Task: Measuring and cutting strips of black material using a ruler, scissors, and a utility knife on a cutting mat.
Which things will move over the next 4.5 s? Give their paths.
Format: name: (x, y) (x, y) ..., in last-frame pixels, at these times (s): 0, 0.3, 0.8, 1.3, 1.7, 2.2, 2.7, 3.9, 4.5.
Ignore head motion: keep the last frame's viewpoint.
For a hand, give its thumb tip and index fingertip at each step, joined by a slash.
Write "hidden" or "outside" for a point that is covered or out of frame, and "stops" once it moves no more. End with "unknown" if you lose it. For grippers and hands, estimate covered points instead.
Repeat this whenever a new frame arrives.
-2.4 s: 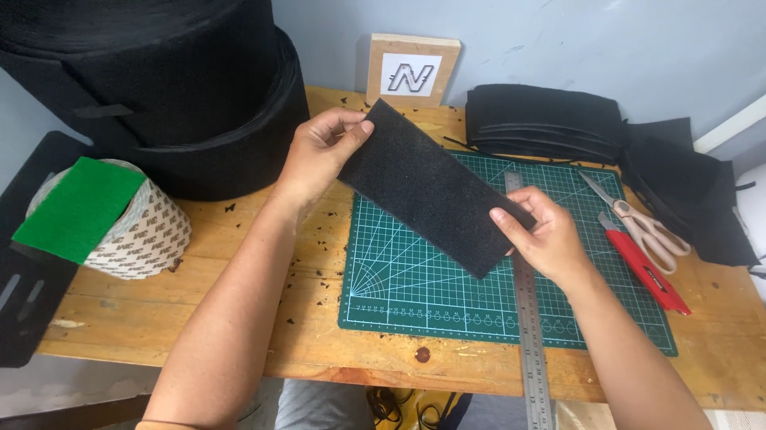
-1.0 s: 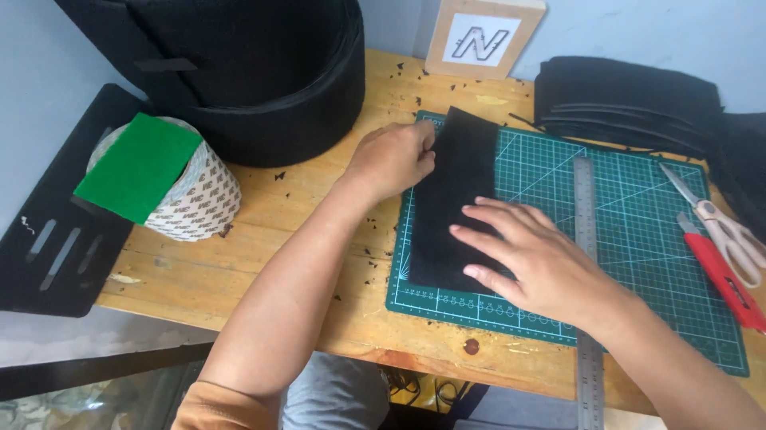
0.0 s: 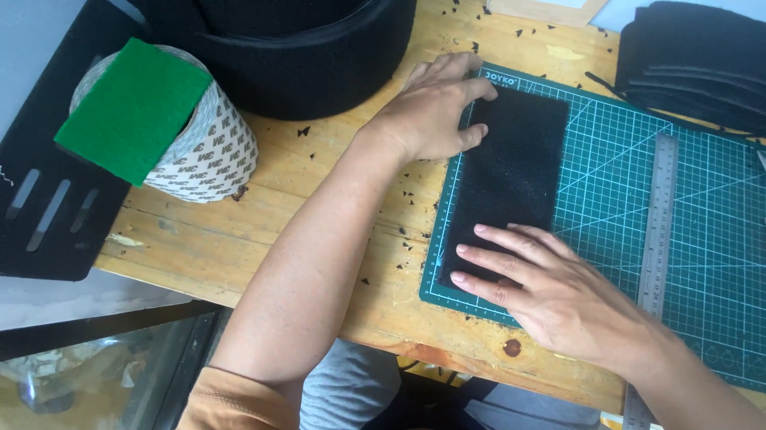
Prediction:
right hand: (508, 304)/(453, 279) (511, 307)/(446, 282) (509, 320)/(445, 285) (510, 321)/(446, 287) (509, 323)/(445, 287) (510, 335)/(445, 287) (510, 331)/(446, 287) (511, 336)/(446, 287) (516, 335)/(445, 287)

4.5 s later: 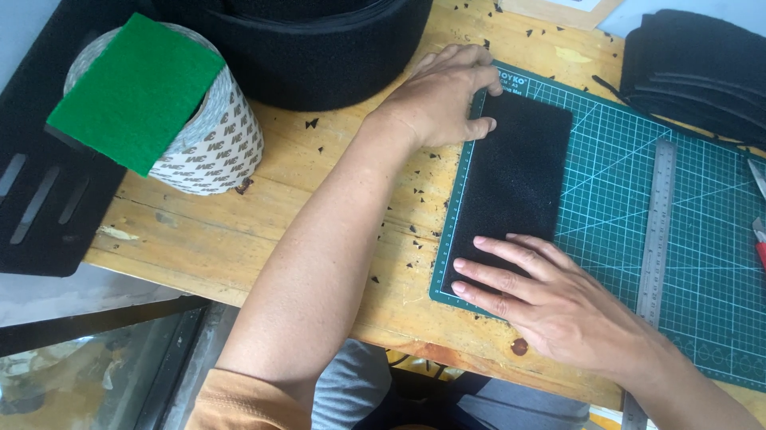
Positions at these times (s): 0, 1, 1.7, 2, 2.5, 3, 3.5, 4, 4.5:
left hand: (491, 128)/(499, 98) (494, 125)/(495, 101) (499, 116)/(517, 101) (483, 114)/(507, 114) (526, 172)/(494, 125) (520, 168)/(519, 133) (521, 175)/(520, 142) (542, 183)/(543, 127) (539, 186)/(541, 129)
right hand: (520, 333)/(456, 286) (514, 337)/(456, 284) (516, 342)/(455, 286) (513, 344)/(455, 286) (513, 349)/(455, 285) (503, 317)/(454, 288) (497, 326)/(457, 289) (501, 332)/(456, 288) (530, 302)/(490, 283)

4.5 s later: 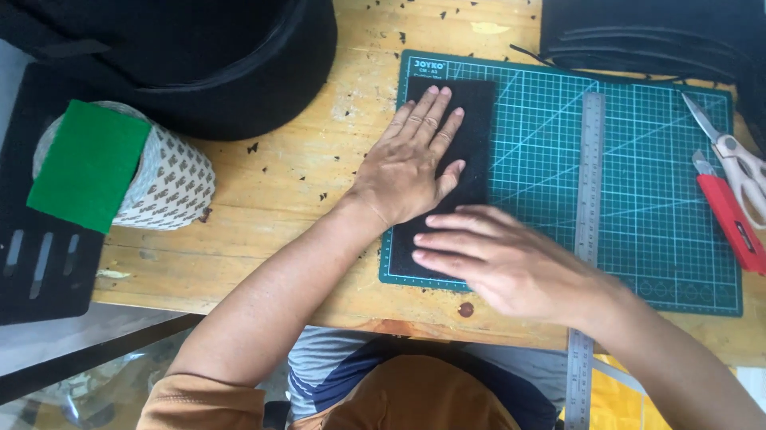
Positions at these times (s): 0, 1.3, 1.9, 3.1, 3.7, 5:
steel ruler: (585, 252) (585, 252) (585, 252) (585, 252) (585, 252) (535, 241)
left hand: (465, 163)/(461, 108) (463, 162)/(462, 108) (466, 166)/(473, 116) stops
right hand: (463, 269)/(419, 260) (506, 295)/(458, 259) (500, 295)/(458, 260) (501, 293)/(458, 259) (606, 331)/(626, 316) (523, 393)/(502, 398)

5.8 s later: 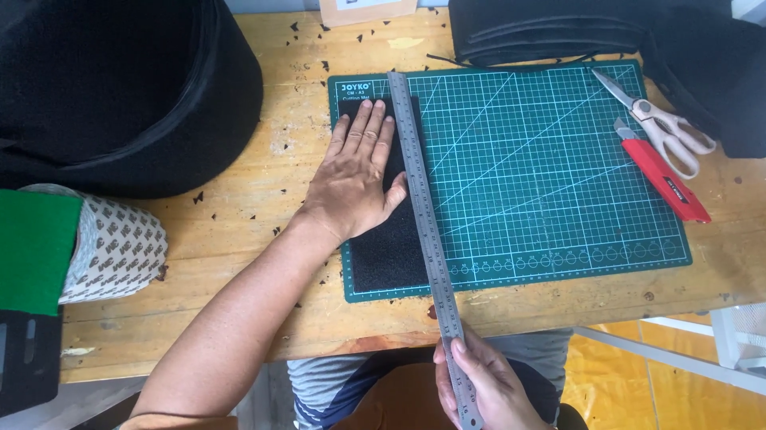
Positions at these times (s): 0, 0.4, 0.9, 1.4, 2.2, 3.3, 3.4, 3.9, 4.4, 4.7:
steel ruler: (431, 245) (425, 247) (413, 249) (413, 248) (414, 245) (411, 237) stops
left hand: (411, 173)/(391, 118) (395, 171)/(392, 114) (414, 172)/(398, 114) stops
right hand: (457, 342)/(435, 360) (449, 352)/(420, 369) (424, 359)/(400, 377) (425, 357)/(401, 380) (429, 365)/(411, 398) (429, 361)/(406, 390) stops

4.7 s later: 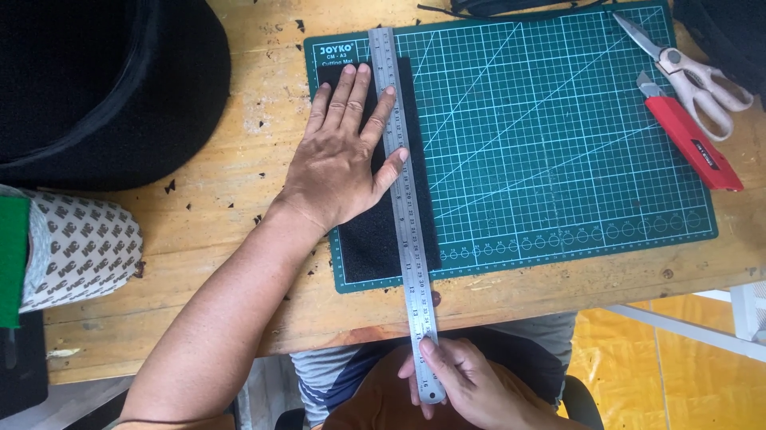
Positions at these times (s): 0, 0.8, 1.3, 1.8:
right hand: (426, 348)/(405, 376) (426, 349)/(407, 372) (434, 360)/(450, 367) (419, 395)/(410, 343)

